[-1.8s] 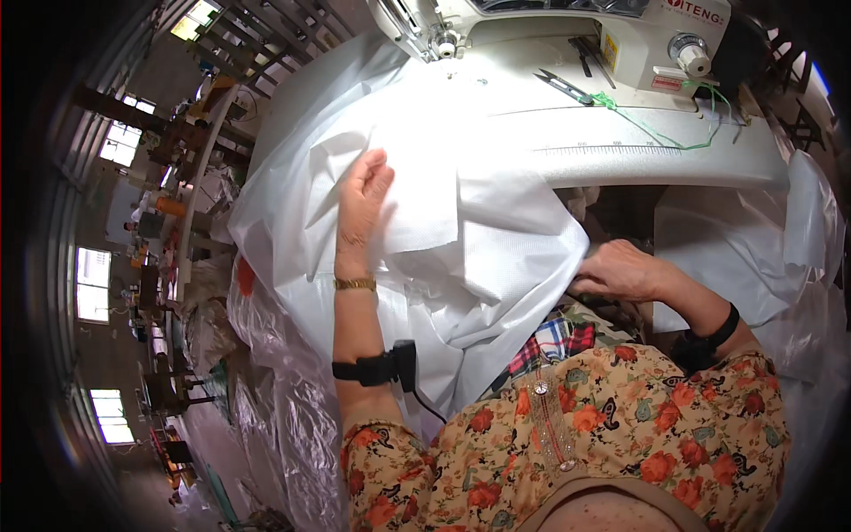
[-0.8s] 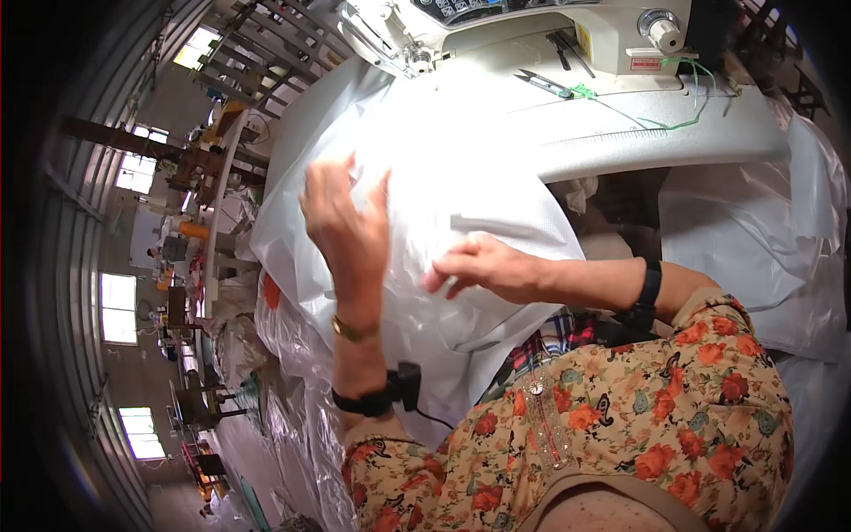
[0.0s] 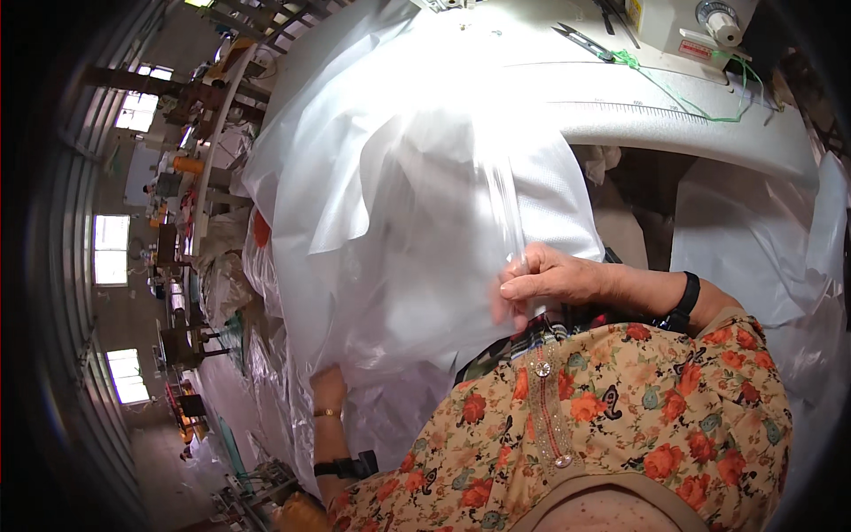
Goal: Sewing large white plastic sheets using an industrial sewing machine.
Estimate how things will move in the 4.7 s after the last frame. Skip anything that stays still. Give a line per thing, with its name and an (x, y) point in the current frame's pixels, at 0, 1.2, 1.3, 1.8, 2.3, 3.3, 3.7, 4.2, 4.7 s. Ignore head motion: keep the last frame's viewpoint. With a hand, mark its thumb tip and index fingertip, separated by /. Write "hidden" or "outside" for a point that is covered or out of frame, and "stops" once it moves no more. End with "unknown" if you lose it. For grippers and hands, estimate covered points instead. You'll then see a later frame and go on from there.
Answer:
large white plastic sheet with clear liner: (406, 199) (385, 166) (394, 171) (400, 169) (392, 174) (367, 174) (338, 155) (361, 184) (353, 200)
left hand: (343, 371)/(346, 365) (466, 175)/(460, 191) (466, 172)/(465, 187) (463, 171)/(476, 178) (466, 172)/(467, 187) (443, 175)/(438, 186) (429, 142)/(422, 147) (465, 202)/(463, 205) (456, 209)/(459, 212)
right hand: (499, 292)/(506, 319) (483, 256)/(498, 268) (478, 260)/(501, 261) (464, 279)/(489, 271) (570, 191)/(599, 187) (467, 226)/(484, 223) (367, 245)/(353, 235) (500, 248)/(508, 237) (477, 198)/(470, 189)

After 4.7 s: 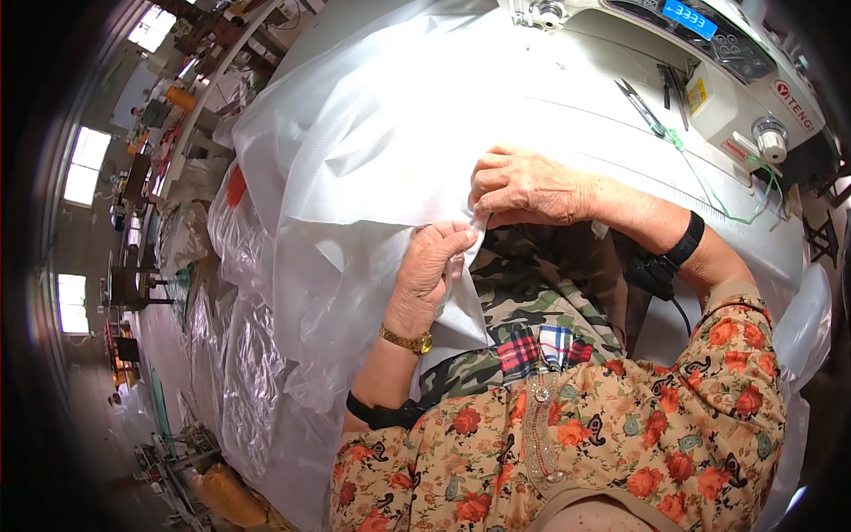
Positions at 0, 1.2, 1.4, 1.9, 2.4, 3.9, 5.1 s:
large white plastic sheet with clear liner: (366, 193) (371, 172) (379, 151) (412, 108) (396, 95) (389, 103) (404, 122)
left hand: (470, 230)/(472, 234) (476, 239)/(484, 217) (482, 232)/(491, 223) (495, 195)/(496, 198) (513, 118)/(502, 121) (502, 80)/(510, 54) (357, 106)/(361, 105)
right hand: (496, 227)/(493, 216) (509, 161)/(515, 119) (507, 128)/(513, 87) (512, 109)/(535, 84) (516, 109)/(525, 90) (531, 87)/(525, 84) (550, 78)/(545, 74)

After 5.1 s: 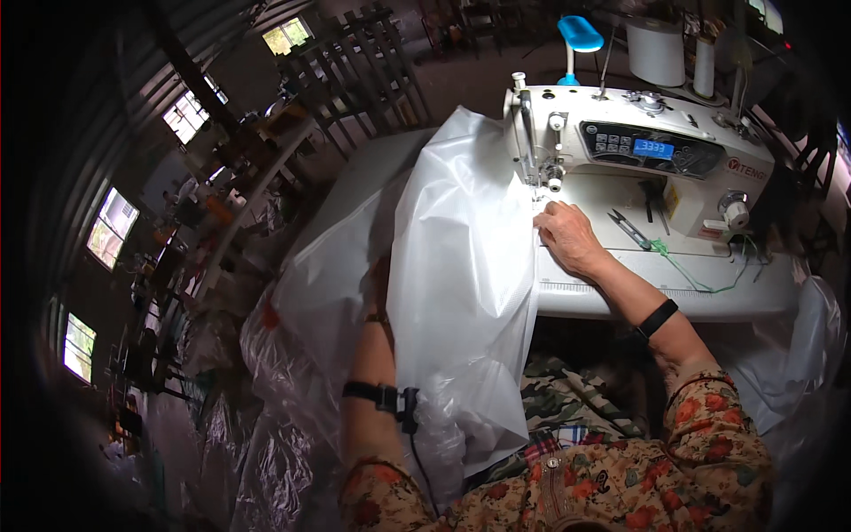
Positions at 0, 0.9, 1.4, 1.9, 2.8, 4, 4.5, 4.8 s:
large white plastic sheet with clear liner: (432, 279) (411, 318) (399, 331) (428, 346) (397, 320) (426, 311) (405, 351) (415, 367)
left hand: (391, 263)/(394, 260) (537, 408)/(552, 389) (380, 374)/(384, 363) (461, 376)/(465, 368) (364, 400)/(365, 395) (481, 380)/(476, 372) (299, 451)/(285, 445) (471, 472)/(465, 438)
right hand: (543, 230)/(538, 227) (462, 290)/(455, 262) (503, 388)/(483, 378) (646, 322)/(632, 323) (578, 403)/(581, 398) (500, 470)/(469, 449) (493, 439)/(481, 441) (492, 397)/(480, 404)

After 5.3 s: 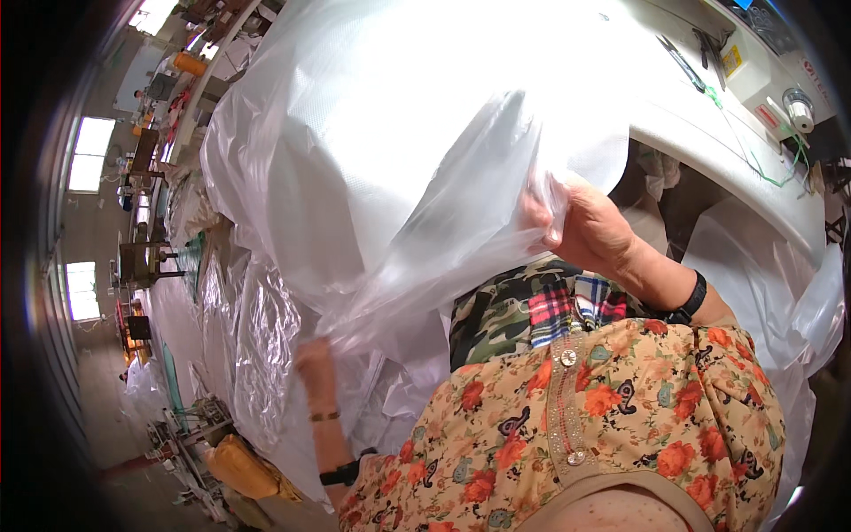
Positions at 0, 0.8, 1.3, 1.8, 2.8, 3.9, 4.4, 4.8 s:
large white plastic sheet with clear liner: (399, 173) (415, 120) (415, 111) (406, 122) (411, 120) (427, 123) (418, 130) (421, 132)
left hand: (321, 348)/(323, 346) (386, 212)/(391, 174) (390, 177)/(406, 121) (352, 143)/(345, 123) (471, 205)/(471, 183) (456, 193)/(459, 173) (441, 178)/(451, 168) (439, 175)/(447, 163)
right hand: (563, 169)/(526, 187) (555, 172)/(548, 176) (535, 186)/(530, 199) (538, 202)/(535, 211) (512, 211)/(504, 214) (567, 210)/(552, 226) (559, 214)/(557, 228) (618, 215)/(610, 221)

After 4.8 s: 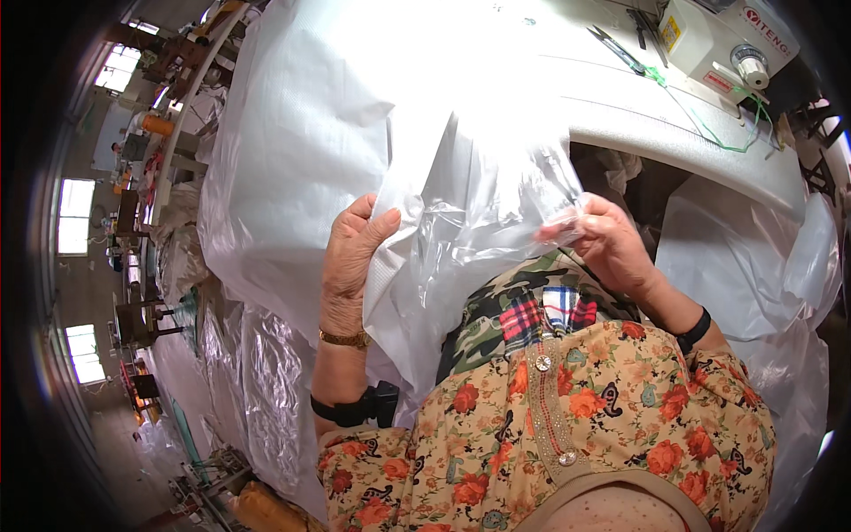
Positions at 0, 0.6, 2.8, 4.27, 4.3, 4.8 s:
large white plastic sheet with clear liner: (372, 173) (390, 156) (395, 172) (407, 165) (407, 165) (394, 158)
left hand: (397, 212)/(404, 198) (486, 240)/(461, 247) (436, 228)/(448, 238) (433, 229)/(436, 225) (432, 228)/(435, 224) (416, 220)/(416, 211)
right hand: (582, 220)/(574, 227) (508, 243)/(510, 251) (494, 323)/(445, 290) (488, 213)/(486, 225) (486, 215)/(486, 231) (435, 207)/(436, 218)

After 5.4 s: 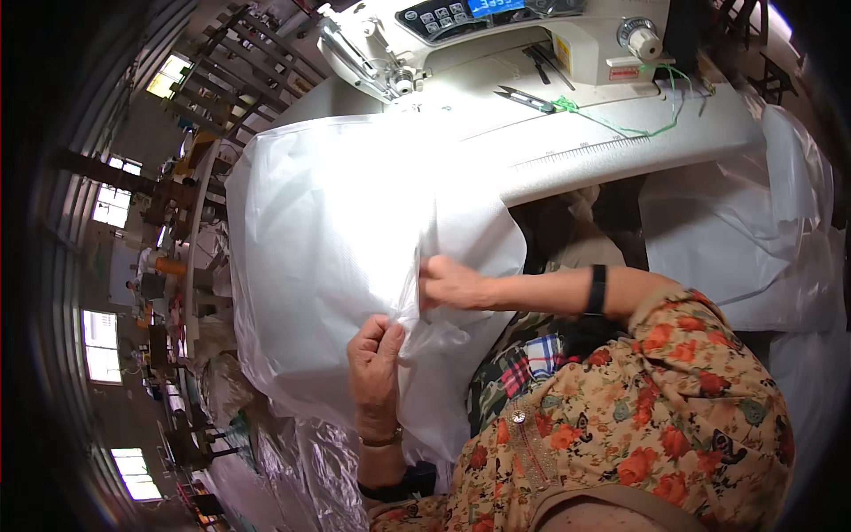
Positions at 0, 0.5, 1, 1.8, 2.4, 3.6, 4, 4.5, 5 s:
large white plastic sheet with clear liner: (359, 259) (361, 272) (364, 273) (349, 284) (330, 271) (322, 269) (323, 279) (327, 285) (327, 290)
left hand: (403, 326)/(408, 333) (434, 340)/(434, 351) (441, 332)/(439, 344) (432, 332)/(428, 343) (432, 334)/(436, 345) (428, 346)/(423, 336) (435, 348)/(430, 338) (434, 347)/(429, 337) (423, 350)/(413, 320)
right hand: (411, 284)/(399, 288) (454, 365)/(458, 347) (456, 403)/(457, 393) (505, 349)/(512, 337) (461, 373)/(456, 364) (437, 218)/(438, 213) (437, 140)/(420, 139) (436, 139)/(422, 139) (423, 136)/(421, 134)

